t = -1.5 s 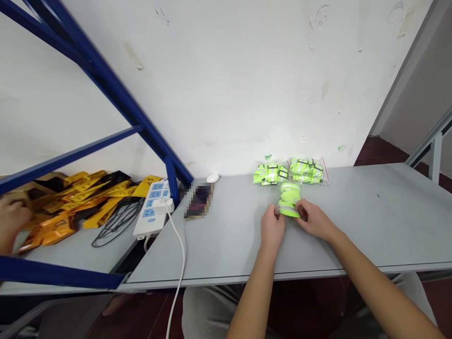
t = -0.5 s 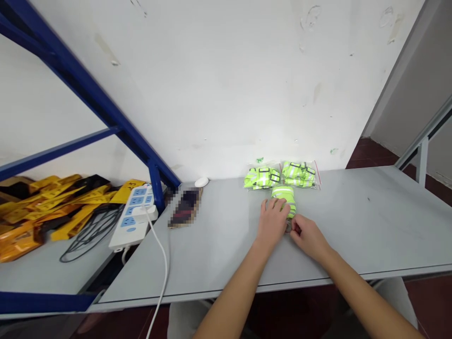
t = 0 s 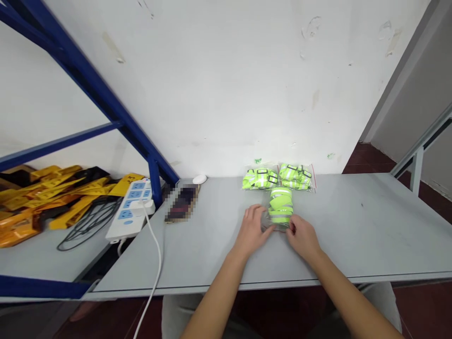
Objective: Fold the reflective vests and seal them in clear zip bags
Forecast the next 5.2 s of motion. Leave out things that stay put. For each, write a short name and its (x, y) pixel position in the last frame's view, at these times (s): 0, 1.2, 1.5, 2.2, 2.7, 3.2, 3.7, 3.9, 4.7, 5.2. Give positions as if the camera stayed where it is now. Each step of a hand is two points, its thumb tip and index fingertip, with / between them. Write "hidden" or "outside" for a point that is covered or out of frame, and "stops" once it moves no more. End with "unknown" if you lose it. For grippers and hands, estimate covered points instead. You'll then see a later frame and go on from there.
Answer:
neon reflective vest in clear zip bag: (280, 207) (250, 216) (270, 217) (282, 223) (282, 220) (277, 223) (279, 226) (277, 225) (258, 215) (255, 220)
left hand: (272, 223)/(269, 211) (283, 211)/(274, 218) (294, 207)/(293, 207) (285, 239)/(280, 206) (284, 230)/(279, 207) (302, 233)/(297, 211) (293, 200)/(289, 201) (295, 200)/(288, 205) (256, 200)/(263, 188) (262, 206)/(261, 203)
right hand: (292, 230)/(293, 231) (292, 230)/(292, 226) (295, 237)/(296, 236) (297, 226)/(298, 231) (296, 231)/(293, 227) (307, 225)/(308, 222) (303, 227)/(306, 228) (304, 223)/(307, 227) (274, 200)/(276, 206) (266, 197)/(269, 202)

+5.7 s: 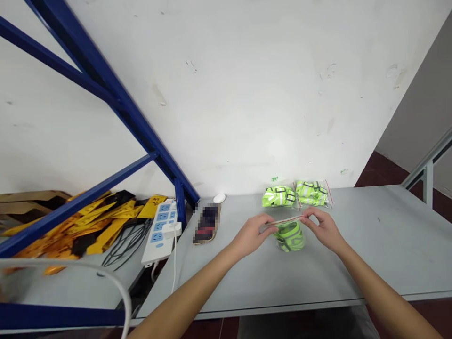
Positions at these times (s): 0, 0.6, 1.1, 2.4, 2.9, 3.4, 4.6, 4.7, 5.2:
neon reflective vest in clear zip bag: (290, 235) (296, 232) (300, 228) (298, 231) (295, 233) (302, 235) (293, 194) (296, 189) (295, 194)
left hand: (279, 227)/(277, 228) (291, 209)/(292, 212) (292, 208)/(293, 209) (289, 211)/(290, 213) (286, 204)/(287, 209) (311, 208)/(309, 198) (294, 196)/(302, 178) (298, 191)/(305, 175) (299, 192)/(298, 179)
right hand: (301, 216)/(302, 221) (308, 213)/(310, 216) (313, 210)/(314, 214) (296, 210)/(296, 215) (311, 214)/(312, 220) (324, 220)/(327, 230) (312, 193)/(308, 182) (314, 193)/(311, 182) (298, 194)/(298, 181)

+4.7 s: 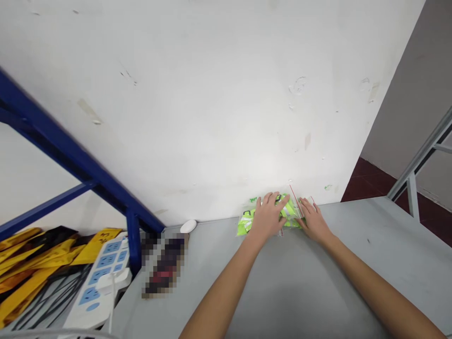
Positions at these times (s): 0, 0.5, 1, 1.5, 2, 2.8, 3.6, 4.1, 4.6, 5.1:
neon reflective vest in clear zip bag: (282, 209) (282, 214) (281, 218) (291, 221) (291, 221) (291, 231) (292, 236) (288, 238) (283, 230) (262, 219)
neon reflective vest in clear zip bag: (249, 221) (249, 221) (249, 221) (249, 221) (249, 221) (254, 230) (223, 233) stops
left hand: (281, 218)/(288, 198) (283, 217)/(281, 201) (280, 217)/(280, 205) (280, 276)/(283, 254) (268, 287)/(272, 265) (259, 242)/(258, 220) (238, 251)/(239, 225) (266, 270)/(271, 250) (263, 277)/(273, 268) (263, 265)/(270, 253)
right hand: (300, 217)/(296, 204) (282, 219)/(281, 204) (283, 223)/(283, 208) (296, 274)/(291, 252) (301, 271)/(294, 260) (296, 254)/(287, 256) (293, 267)/(286, 270) (297, 258)/(289, 242) (288, 254)/(280, 251) (268, 236)/(266, 239)

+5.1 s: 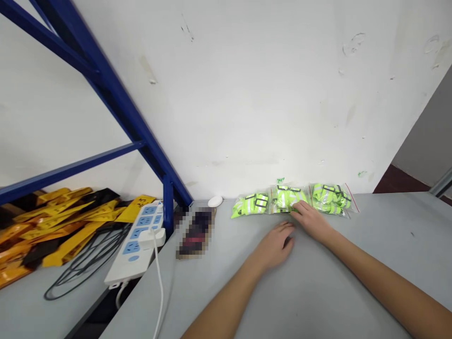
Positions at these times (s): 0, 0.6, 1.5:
left hand: (292, 239)/(298, 229) (301, 252)/(297, 227) (256, 216)/(254, 196)
right hand: (295, 213)/(293, 216) (319, 257)/(309, 232) (333, 235)/(330, 237)

